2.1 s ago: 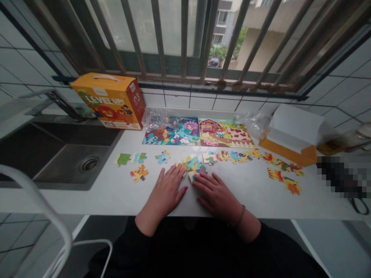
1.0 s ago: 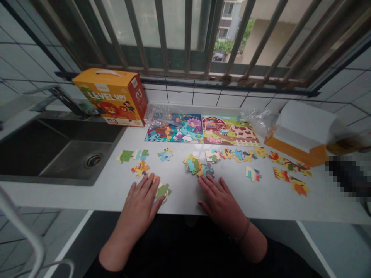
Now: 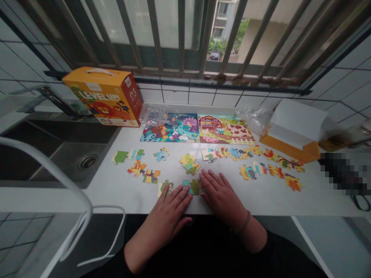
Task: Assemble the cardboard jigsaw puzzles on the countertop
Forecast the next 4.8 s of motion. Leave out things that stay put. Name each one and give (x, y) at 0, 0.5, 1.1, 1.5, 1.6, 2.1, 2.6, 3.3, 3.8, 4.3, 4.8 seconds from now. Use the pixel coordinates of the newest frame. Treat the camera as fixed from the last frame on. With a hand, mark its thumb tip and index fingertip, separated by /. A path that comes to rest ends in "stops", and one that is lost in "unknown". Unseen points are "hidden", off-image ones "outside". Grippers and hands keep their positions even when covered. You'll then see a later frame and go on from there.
olive green and cream puzzle piece: (165, 189) (144, 180) stops
turquoise and green puzzle piece: (191, 187) (163, 172) stops
yellow sun puzzle piece: (187, 161) (187, 161) (187, 161) (187, 159) (184, 154) (182, 148) stops
green and yellow puzzle piece: hidden (193, 167) (203, 178) (211, 197) (211, 197) (211, 197) (211, 197) (211, 197) (211, 197) (211, 197) hidden
cream edge puzzle piece with green and pink patches: (209, 155) (209, 155) (209, 155) (203, 153) (199, 154) (202, 170) (212, 169) (200, 156) stops
blue and cream edge puzzle piece: hidden hidden hidden hidden hidden hidden hidden (212, 166) (214, 169) (220, 170) (189, 167)
orange and dark green puzzle piece: (151, 176) (131, 174) stops
blue, gray and yellow puzzle piece: hidden (219, 189) (240, 172) stops
left hand: (188, 216)/(193, 196) (167, 199)/(167, 180) (204, 210)/(207, 186) (199, 194)/(197, 174) (192, 183)/(190, 167) (194, 180)/(198, 168) (205, 202)/(210, 188) (203, 199)/(206, 186) (203, 202)/(206, 191) (206, 208)/(208, 201) (204, 206)/(208, 199)
right hand: (205, 192)/(200, 175) (215, 216)/(207, 195) (227, 183)/(230, 165) (201, 172)/(202, 157) (197, 175)/(196, 159) (209, 192)/(199, 177) (217, 177)/(213, 167) (205, 170)/(206, 158) (213, 173)/(213, 163) (220, 174)/(221, 160) (198, 174)/(196, 170)

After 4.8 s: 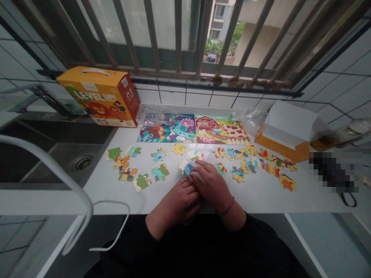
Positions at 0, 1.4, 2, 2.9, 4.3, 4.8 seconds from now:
blue and cream edge puzzle piece: (187, 167) (191, 169) (188, 172) (196, 175) (194, 172) (194, 172)
blue and yellow elephant puzzle piece: hidden (235, 152) (233, 152) (201, 189) (194, 192) (194, 192)
left hand: (201, 205)/(205, 199) (188, 182)/(192, 177) (184, 179)/(186, 170) (181, 188)/(186, 181) (160, 159)/(157, 148) (164, 156)/(158, 149)
right hand: (195, 174)/(193, 170) (215, 188)/(211, 181) (231, 159)/(234, 155) (203, 197)/(204, 189) (196, 200)/(194, 190) (195, 200)/(194, 189)

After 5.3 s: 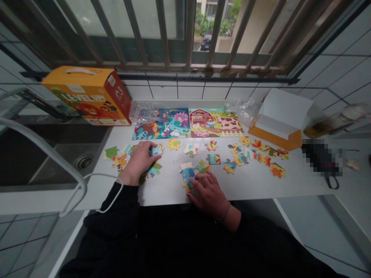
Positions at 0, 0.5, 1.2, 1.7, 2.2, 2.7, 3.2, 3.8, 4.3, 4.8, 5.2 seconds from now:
light blue elephant puzzle piece: (157, 151) (195, 175) (197, 180) (195, 184) stops
cream, teal and red striped puzzle piece: (250, 154) (250, 154) (250, 154) (250, 154) (250, 154) hidden hidden (254, 152) (191, 166) (170, 170) (170, 170)
left hand: (159, 155)/(155, 148) (189, 175)/(198, 162) (189, 191)/(193, 176) (186, 191)/(191, 177) (185, 191)/(192, 183) (185, 191)/(192, 185) (185, 191)/(191, 185) (183, 188)/(186, 178) (178, 185)/(172, 164) (170, 179)/(173, 170) (167, 180)/(175, 173)
right hand: (189, 194)/(189, 181) (202, 185)/(205, 172) (203, 178)/(202, 177) (199, 179)/(206, 186) (195, 181)/(196, 178) (193, 184)/(194, 182) (245, 156)/(242, 152) (256, 155)/(256, 152) (196, 167)/(198, 163) (184, 175)/(183, 170) (186, 181)/(179, 177)

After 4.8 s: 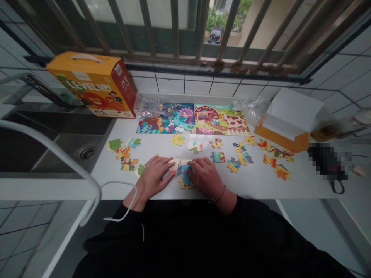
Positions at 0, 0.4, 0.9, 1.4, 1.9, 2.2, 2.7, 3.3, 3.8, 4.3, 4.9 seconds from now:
cream, teal and green edge puzzle piece: (134, 142) (134, 142) (134, 142) (134, 142) (134, 143) (136, 142) (166, 160) (198, 167) (198, 167) (199, 165) (199, 163)
left hand: (173, 174)/(176, 165) (170, 174)/(179, 168) (170, 175)/(181, 168) (171, 175)/(181, 169) (138, 145)/(131, 142) (139, 145)/(133, 134) (164, 156)/(165, 150) (193, 169)/(195, 163) (194, 182)/(196, 173) (195, 181)/(198, 172) (197, 189)/(197, 174)
right hand: (188, 170)/(186, 165) (189, 177)/(183, 172) (189, 181)/(177, 175) (188, 183)/(178, 174) (188, 183)/(178, 174) (188, 182)/(178, 173) (191, 178)/(184, 168) (201, 171)/(201, 164) (200, 167)/(200, 160) (199, 168)/(200, 162) (211, 161)/(209, 156)

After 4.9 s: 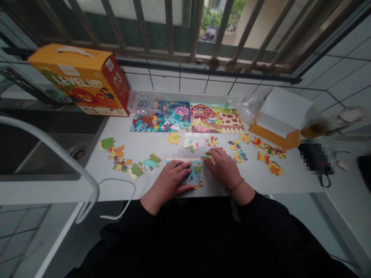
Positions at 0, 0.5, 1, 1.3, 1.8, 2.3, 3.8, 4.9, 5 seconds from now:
turquoise and green puzzle piece: (152, 161) (152, 161) (152, 161) (152, 161) (152, 161) (152, 161) (152, 161) (150, 155) (148, 153)
cream edge puzzle piece with green and pink patches: (191, 145) (192, 146) (210, 151) (229, 164) (244, 171) (244, 175) (206, 169) (158, 163) (158, 163)
left hand: (193, 188)/(194, 172) (194, 187)/(194, 173) (191, 184)/(193, 170) (189, 180)/(191, 166) (190, 178)/(192, 166) (190, 182)/(193, 171) (191, 182)/(193, 171) (159, 163)/(158, 158) (159, 163)/(159, 158)
right hand: (207, 159)/(205, 155) (193, 152)/(194, 143) (209, 158)/(212, 147) (229, 169)/(232, 161) (244, 173)/(249, 170) (244, 181)/(243, 171) (212, 174)/(206, 161) (190, 187)/(181, 174) (190, 187)/(182, 175)

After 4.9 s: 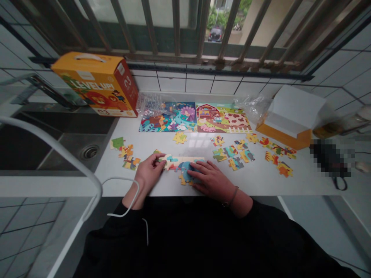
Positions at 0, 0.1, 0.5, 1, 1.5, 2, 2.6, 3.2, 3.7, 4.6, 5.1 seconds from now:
green treetop corner puzzle piece: (118, 143) (118, 143) (118, 143) (118, 143) (118, 143) (116, 142) (118, 138) (153, 136) (152, 138) (151, 141) (151, 141)
cream edge puzzle piece with green and pink patches: (165, 161) (165, 161) (165, 163) (168, 164) (176, 164) stops
cream, teal and red striped puzzle piece: (175, 164) (175, 164) (175, 164) (175, 164) (185, 163) stops
blue and yellow elephant puzzle piece: (185, 178) (185, 178) (185, 178) (185, 178) (197, 179) stops
left hand: (165, 161)/(164, 156) (165, 161)/(165, 157) (164, 161)/(167, 159) (170, 169)/(171, 163) (179, 170)/(183, 163) (123, 142)/(114, 144) (122, 140)/(109, 133) (152, 131)/(151, 129) (168, 150)/(168, 147) (154, 169)/(148, 162) (138, 180)/(148, 175)
right hand: (195, 186)/(187, 173) (196, 186)/(187, 173) (196, 186)/(188, 173) (197, 185)/(188, 173) (207, 184)/(200, 173) (207, 185)/(200, 173) (207, 185)/(200, 173) (207, 185)/(201, 173) (275, 152)/(270, 148) (276, 163)/(274, 154) (233, 176)/(230, 168)

